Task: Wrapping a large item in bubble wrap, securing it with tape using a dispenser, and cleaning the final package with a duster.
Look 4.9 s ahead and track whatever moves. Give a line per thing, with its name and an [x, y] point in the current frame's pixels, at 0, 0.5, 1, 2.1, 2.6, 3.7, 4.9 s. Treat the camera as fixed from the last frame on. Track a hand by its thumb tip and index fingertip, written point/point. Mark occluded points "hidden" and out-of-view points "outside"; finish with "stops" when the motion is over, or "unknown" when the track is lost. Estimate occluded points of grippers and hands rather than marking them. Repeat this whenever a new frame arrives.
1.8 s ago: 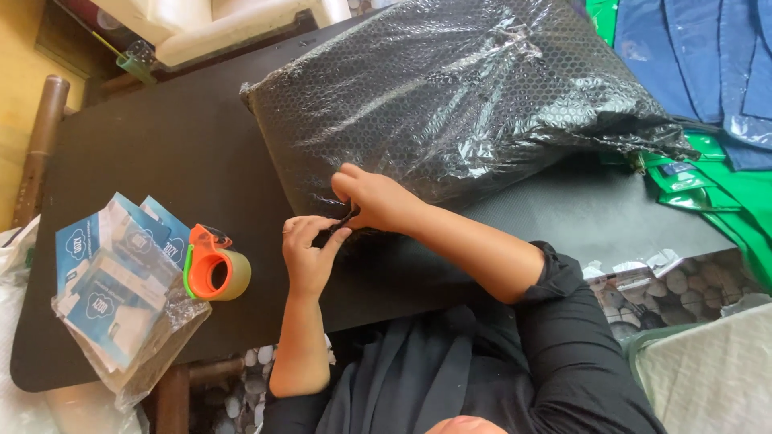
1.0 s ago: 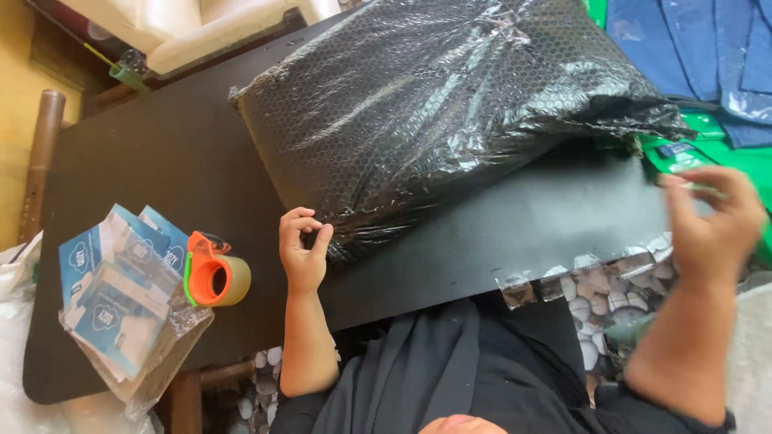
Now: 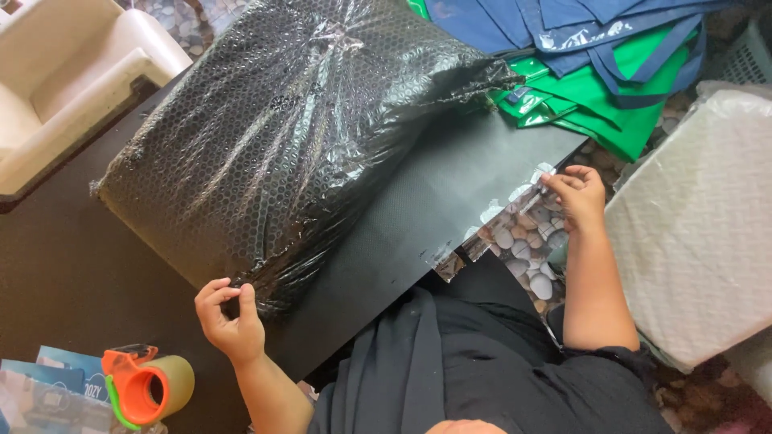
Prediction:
strip of clear tape: [543, 176] [541, 183] [544, 178] [538, 185] [543, 181] [537, 188] [238, 280]
left hand: [245, 286]/[236, 295] [244, 286]/[238, 296] [248, 282]/[241, 295] [247, 288]/[239, 295] [247, 287]/[239, 295] [253, 283]/[239, 286] [250, 273]/[247, 277]
right hand: [543, 176]/[568, 172] [549, 180]/[567, 176] [554, 175]/[564, 171] [543, 185]/[549, 171] [567, 177]/[558, 172] [553, 181]/[555, 180] [274, 264]/[256, 257]

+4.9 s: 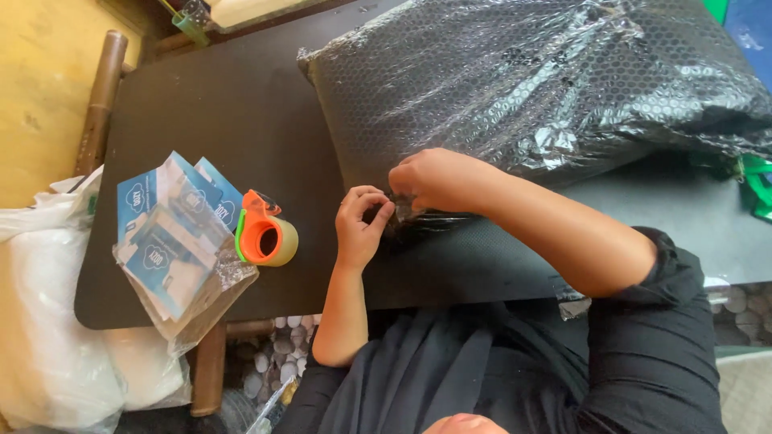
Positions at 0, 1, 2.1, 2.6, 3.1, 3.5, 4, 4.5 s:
large package in black bubble wrap: [525, 102] [525, 98] [527, 92] [507, 91] [475, 114] [465, 111] [474, 110] [477, 104]
strip of clear tape: [403, 207] [410, 203] [387, 186] [381, 179] [304, 146] stops
left hand: [392, 202]/[387, 204] [405, 211]/[387, 207] [429, 229]/[401, 210] [402, 231]/[406, 188] [426, 226]/[432, 177] [545, 250]/[554, 249] [575, 277]/[564, 277] [570, 243]/[575, 219]
right hand: [419, 208]/[409, 192] [412, 170]/[428, 168] [417, 210]/[394, 185] [570, 222]/[568, 184] [656, 276]/[657, 265] [607, 269]/[613, 263] [545, 282]/[557, 256] [569, 251]/[595, 225]

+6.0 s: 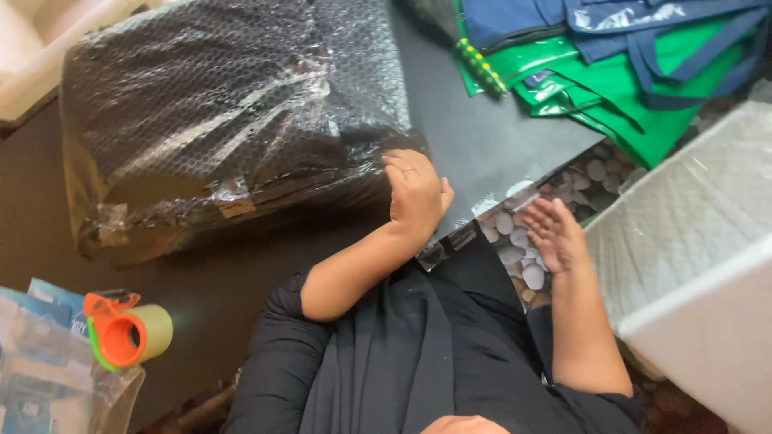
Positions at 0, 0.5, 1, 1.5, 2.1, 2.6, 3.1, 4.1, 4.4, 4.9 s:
large package in black bubble wrap: [241, 121] [236, 123] [235, 123] [235, 116] [230, 105] [237, 105] [236, 109] [234, 116] [221, 134] [214, 153]
strip of clear tape: [521, 194] [525, 195] [518, 194] [367, 209] [359, 148] [357, 142] [354, 151] [365, 163] hidden hidden
left hand: [441, 180]/[406, 154] [440, 183]/[405, 157] [442, 178]/[404, 154] [444, 172]/[397, 151] [437, 158]/[397, 142] [442, 177]/[414, 164] [385, 255]/[378, 234] [308, 248]/[299, 233] [291, 253]/[241, 237] [314, 279]/[235, 252]
right hand: [557, 201]/[537, 201] [532, 206]/[542, 199] [533, 191]/[544, 191] [403, 203]/[410, 196] [373, 159]/[365, 135] [375, 168]/[367, 146] [374, 199]/[353, 159] [405, 173]/[420, 125] [339, 269]/[370, 188] [350, 93]/[368, 64]

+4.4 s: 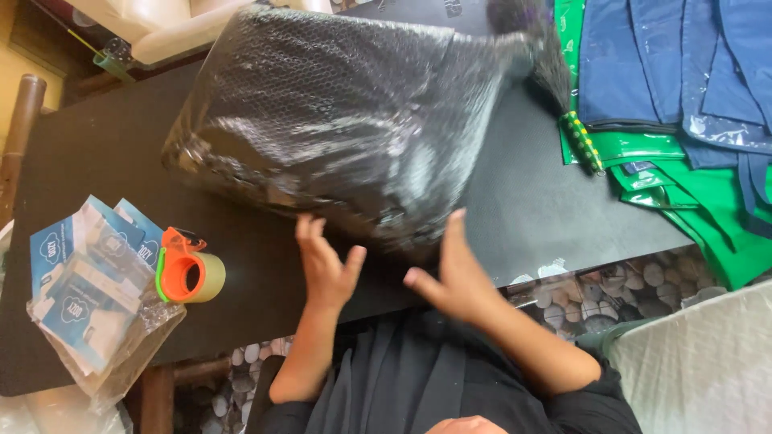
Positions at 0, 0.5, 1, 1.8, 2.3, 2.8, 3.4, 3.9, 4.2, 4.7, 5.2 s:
large package in black bubble wrap: [344, 127] [330, 140] [348, 129] [365, 137] [357, 138] [339, 145] [344, 128] [377, 135] [377, 137] [371, 144] [380, 138]
left hand: [360, 249]/[322, 220] [372, 280]/[317, 231] [258, 267]/[217, 207] [373, 236]/[327, 170] [351, 244]/[371, 221] [247, 303]/[227, 259] [274, 269]/[263, 250] [277, 258]/[257, 219] [273, 265]/[283, 239] [299, 258]/[293, 236] [339, 284]/[334, 264]
right hand: [404, 278]/[454, 214] [461, 125]/[483, 106] [426, 243]/[460, 243] [458, 269]/[451, 239] [474, 255]/[469, 228] [491, 87]/[509, 46] [471, 58]/[497, 50] [381, 232]/[370, 203] [349, 221]/[351, 223] [336, 248]/[330, 221] [365, 254]/[348, 230]

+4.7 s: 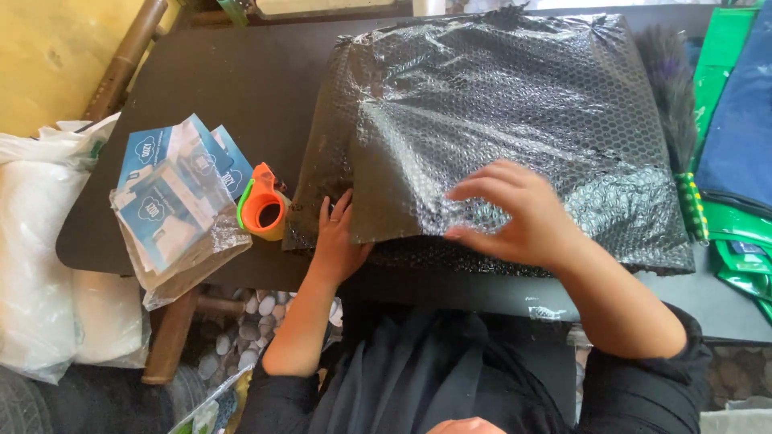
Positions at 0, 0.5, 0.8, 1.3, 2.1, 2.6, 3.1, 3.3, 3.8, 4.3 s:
large package in black bubble wrap: [495, 145] [488, 143] [483, 141] [480, 141] [479, 135] [482, 134] [485, 132] stops
left hand: [372, 231]/[376, 208] [407, 267]/[407, 246] [425, 224]/[441, 208] [428, 208]/[440, 209] [459, 260]/[459, 210] [455, 253]/[453, 210] [446, 230]/[447, 217] [443, 225]/[448, 212] [446, 190]/[445, 190] [464, 221]/[475, 199]
right hand: [447, 229]/[451, 202] [430, 248]/[422, 220] [449, 244]/[453, 235] [503, 217]/[500, 218] [476, 256]/[473, 249] [479, 206]/[478, 205] [477, 202]/[475, 198] [479, 202]/[476, 199] [488, 179]/[481, 181] [484, 183]/[484, 179]

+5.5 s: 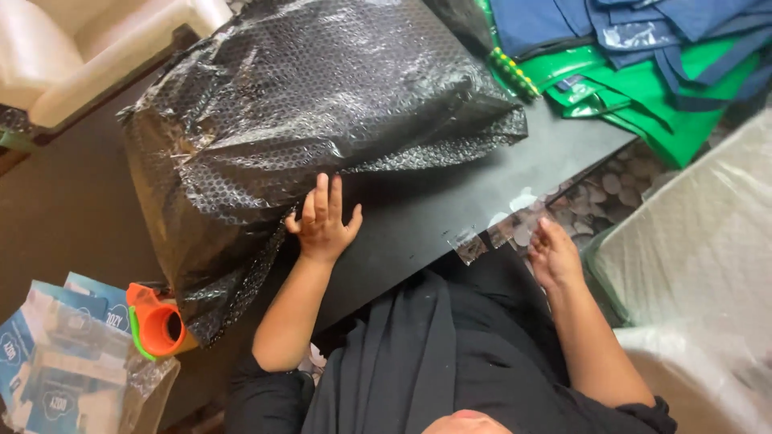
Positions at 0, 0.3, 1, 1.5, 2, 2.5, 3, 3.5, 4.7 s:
large package in black bubble wrap: [308, 127] [307, 135] [302, 134] [302, 130] [304, 129] [312, 126] [311, 125] [307, 119] [321, 111]
strip of clear tape: [525, 203] [531, 208] [420, 241] [329, 188] [327, 183] [328, 180] [322, 169] [326, 173] [336, 163]
left hand: [355, 205]/[338, 179] [356, 207]/[337, 179] [348, 209]/[335, 183] [344, 207]/[333, 182] [344, 206]/[332, 180] [342, 206]/[342, 184] [341, 205]/[342, 183] [338, 206]/[340, 184] [224, 235]/[145, 226]
right hand: [542, 221]/[544, 225] [550, 213]/[553, 216] [407, 243]/[408, 239] [336, 194]/[340, 194] [336, 181]/[341, 183] [336, 177]/[340, 178] [322, 158]/[322, 158] [334, 178]/[327, 182] [422, 167]/[405, 146]

